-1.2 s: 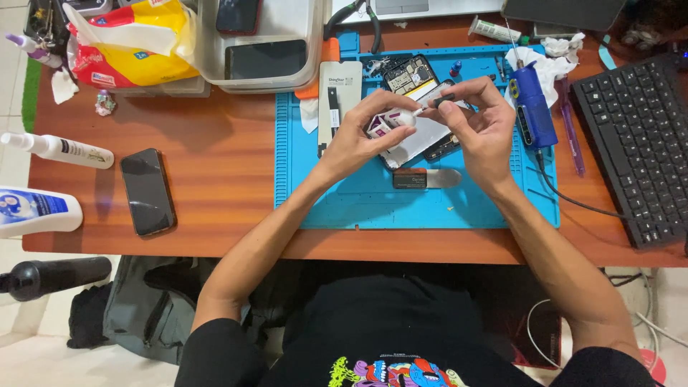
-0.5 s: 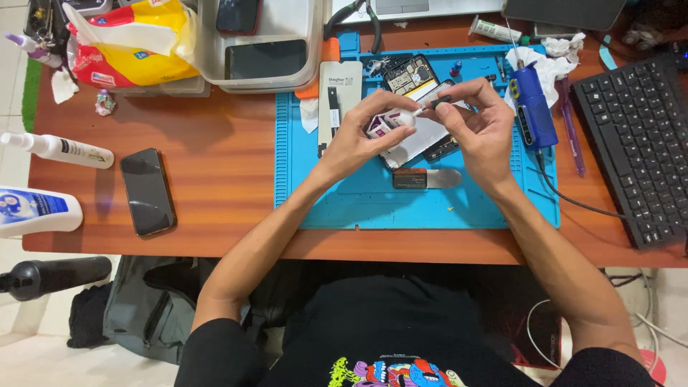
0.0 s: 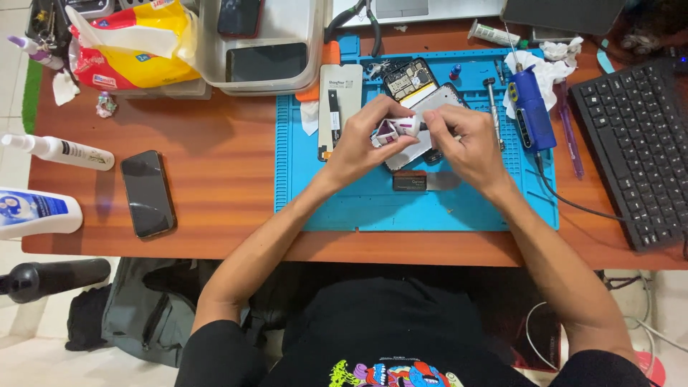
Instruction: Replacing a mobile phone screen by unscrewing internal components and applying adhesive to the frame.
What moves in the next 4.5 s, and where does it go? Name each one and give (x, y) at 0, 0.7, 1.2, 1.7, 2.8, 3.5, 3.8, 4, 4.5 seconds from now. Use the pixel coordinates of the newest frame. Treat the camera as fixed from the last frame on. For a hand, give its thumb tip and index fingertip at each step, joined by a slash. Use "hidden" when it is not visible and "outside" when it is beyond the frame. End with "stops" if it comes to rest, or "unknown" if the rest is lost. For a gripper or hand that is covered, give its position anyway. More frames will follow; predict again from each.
white and purple glue tube: (393, 129) (396, 125) (364, 97) (370, 122) hidden hidden (361, 115) (361, 115) hidden
silver phone frame with black rim: (420, 133) (420, 133) (420, 133) (418, 132) (379, 133) (370, 130) (379, 164) (385, 137) (364, 72)
blue corded rotary glue remover: (531, 111) (531, 111) (531, 111) (531, 111) (524, 97) (469, 120) (458, 127) (474, 119) (445, 136)
left hand: (415, 138)/(410, 113) (411, 132)/(412, 112) (379, 98)/(362, 87) (380, 97)/(362, 79) (383, 111)/(399, 88) (378, 103)/(395, 97) (396, 123)/(417, 132) (360, 89)/(409, 107) (395, 108)/(406, 92)
right hand: (424, 111)/(433, 141) (416, 120)/(426, 133) (469, 88)/(466, 78) (468, 101)/(463, 97) (502, 97)/(549, 68) (446, 111)/(455, 96) (430, 130)/(439, 98) (441, 115)/(459, 85) (415, 130)/(431, 103)

